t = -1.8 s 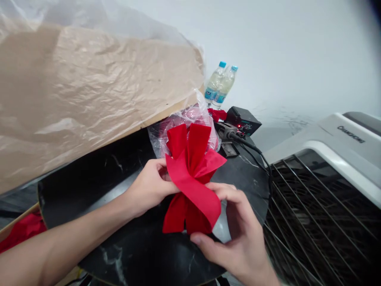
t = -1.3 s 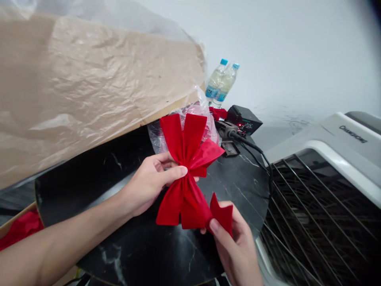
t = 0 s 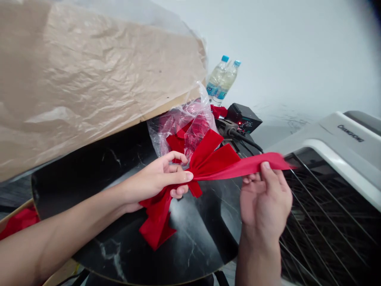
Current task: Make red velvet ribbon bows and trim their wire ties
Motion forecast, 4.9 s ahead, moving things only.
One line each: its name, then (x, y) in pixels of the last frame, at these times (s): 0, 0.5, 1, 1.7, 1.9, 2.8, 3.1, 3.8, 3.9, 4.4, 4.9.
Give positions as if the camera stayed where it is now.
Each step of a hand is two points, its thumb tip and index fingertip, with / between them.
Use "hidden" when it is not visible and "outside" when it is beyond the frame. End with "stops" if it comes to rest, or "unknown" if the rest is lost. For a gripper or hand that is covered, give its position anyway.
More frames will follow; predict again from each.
red velvet ribbon bow: (189, 175) (188, 175) (190, 175) (190, 173) (190, 172) (186, 180) (185, 183) (186, 173) (186, 174) (185, 168) (185, 167)
left hand: (197, 175)/(188, 166) (192, 172)/(183, 163) (193, 172)/(184, 163) (198, 176)/(183, 163) (197, 177)/(183, 162) (193, 182)/(180, 164) (191, 190)/(185, 168) (191, 174)/(190, 164) (189, 175)/(188, 171) (187, 167)/(186, 161) (187, 164)/(171, 147)
right hand: (256, 162)/(263, 162) (219, 202)/(218, 193) (201, 193)/(195, 185) (203, 192)/(195, 188) (205, 191)/(200, 190) (200, 187)/(190, 183) (192, 185)/(191, 180) (191, 184)/(192, 183) (190, 182)/(191, 183) (201, 179)/(196, 176) (187, 176)/(184, 178)

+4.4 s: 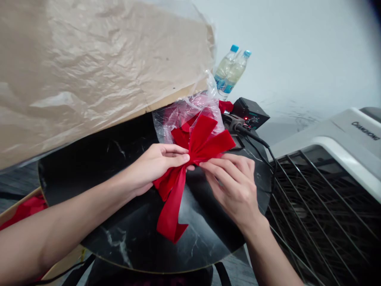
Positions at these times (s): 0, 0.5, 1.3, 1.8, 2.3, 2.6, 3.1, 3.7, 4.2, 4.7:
red velvet ribbon bow: (190, 161) (191, 160) (197, 162) (198, 170) (197, 172) (196, 168) (197, 166) (197, 166) (196, 166) (196, 170)
left hand: (193, 160)/(192, 154) (194, 157)/(177, 139) (204, 161)/(195, 148) (200, 174)/(186, 145) (197, 179)/(193, 161) (196, 174)/(192, 161) (199, 167)/(195, 159) (199, 168)/(198, 158) (199, 164)/(197, 162) (198, 168)/(192, 177)
right hand: (207, 173)/(202, 169) (193, 169)/(189, 172) (201, 161)/(200, 159) (200, 171)/(197, 166) (199, 178)/(197, 171) (202, 171)/(196, 174) (198, 172)/(198, 170) (196, 170)/(196, 172) (195, 173)/(194, 175) (192, 187)/(193, 182)

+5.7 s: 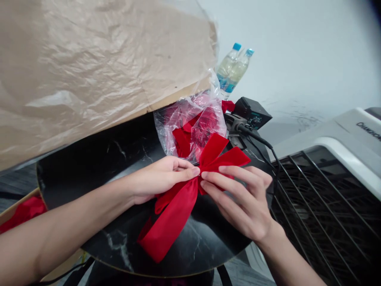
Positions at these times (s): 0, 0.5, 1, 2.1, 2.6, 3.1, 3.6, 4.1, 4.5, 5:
red velvet ribbon bow: (199, 172) (199, 172) (200, 174) (199, 176) (199, 181) (196, 172) (193, 178) (194, 169) (197, 167) (193, 160)
left hand: (207, 175)/(201, 181) (207, 178)/(202, 180) (211, 192)/(208, 177) (203, 182)/(192, 158) (203, 189)/(202, 167) (199, 178)/(199, 175) (197, 183)/(196, 184) (198, 171)/(194, 171) (203, 165)/(198, 169) (202, 161)/(194, 157)
right hand: (212, 190)/(203, 187) (213, 192)/(201, 185) (216, 195)/(204, 188) (211, 189)/(201, 182) (202, 182)/(200, 178) (201, 176)/(195, 172) (199, 175)/(191, 173) (202, 175)/(199, 175) (218, 176)/(207, 171) (199, 170)/(196, 173)

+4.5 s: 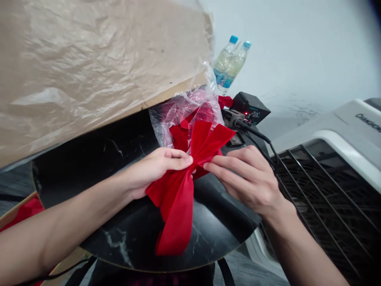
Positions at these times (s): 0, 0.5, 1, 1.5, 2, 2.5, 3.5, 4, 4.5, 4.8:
red velvet ribbon bow: (193, 164) (189, 156) (192, 157) (198, 165) (201, 166) (193, 158) (189, 160) stops
black soldering iron: (245, 126) (245, 126) (245, 126) (245, 126) (245, 126) (247, 127) (262, 183) (243, 184) (243, 182) (240, 180)
left hand: (200, 161)/(195, 166) (198, 157)/(190, 153) (195, 160)/(186, 145) (201, 169)/(199, 164) (199, 167)/(201, 162) (193, 159)/(193, 153) (188, 164)/(190, 158) (188, 167)/(190, 160) stops
right hand: (215, 172)/(204, 167) (196, 166)/(193, 170) (203, 207)/(211, 217) (198, 163)/(196, 166) (212, 160)/(208, 170) (238, 126)/(253, 125) (262, 177)/(261, 178) (229, 185)/(237, 175) (229, 180)/(237, 175) (226, 178)/(235, 176)

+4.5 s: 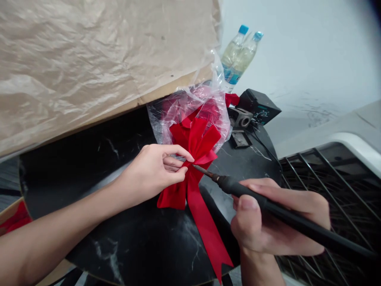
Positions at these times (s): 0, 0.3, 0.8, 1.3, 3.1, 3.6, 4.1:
red velvet ribbon bow: (191, 165) (191, 165) (190, 165) (189, 163) (187, 158) (186, 156) (186, 155)
black soldering iron: (259, 200) (256, 198) (263, 205) (247, 209) hidden (283, 132) (256, 123)
left hand: (189, 173)/(193, 165) (189, 173)/(193, 164) (188, 172)/(192, 164) (188, 168)/(192, 159) (186, 162)/(190, 154) (185, 161)/(189, 151) (184, 159)/(189, 152)
right hand: (237, 191)/(248, 186) (234, 189)/(246, 189) (245, 194)/(251, 192) (234, 195)/(240, 199) unknown

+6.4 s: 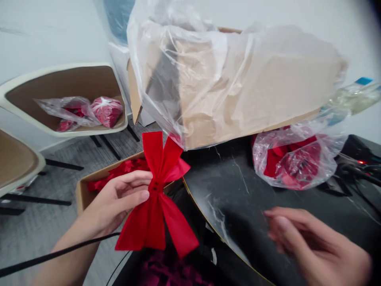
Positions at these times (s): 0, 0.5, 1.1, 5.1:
red velvet ribbon bow: (157, 188) (174, 209) (209, 210) hidden
left hand: (152, 190)/(151, 176) (168, 230)/(167, 207) (215, 216)/(209, 186) unknown

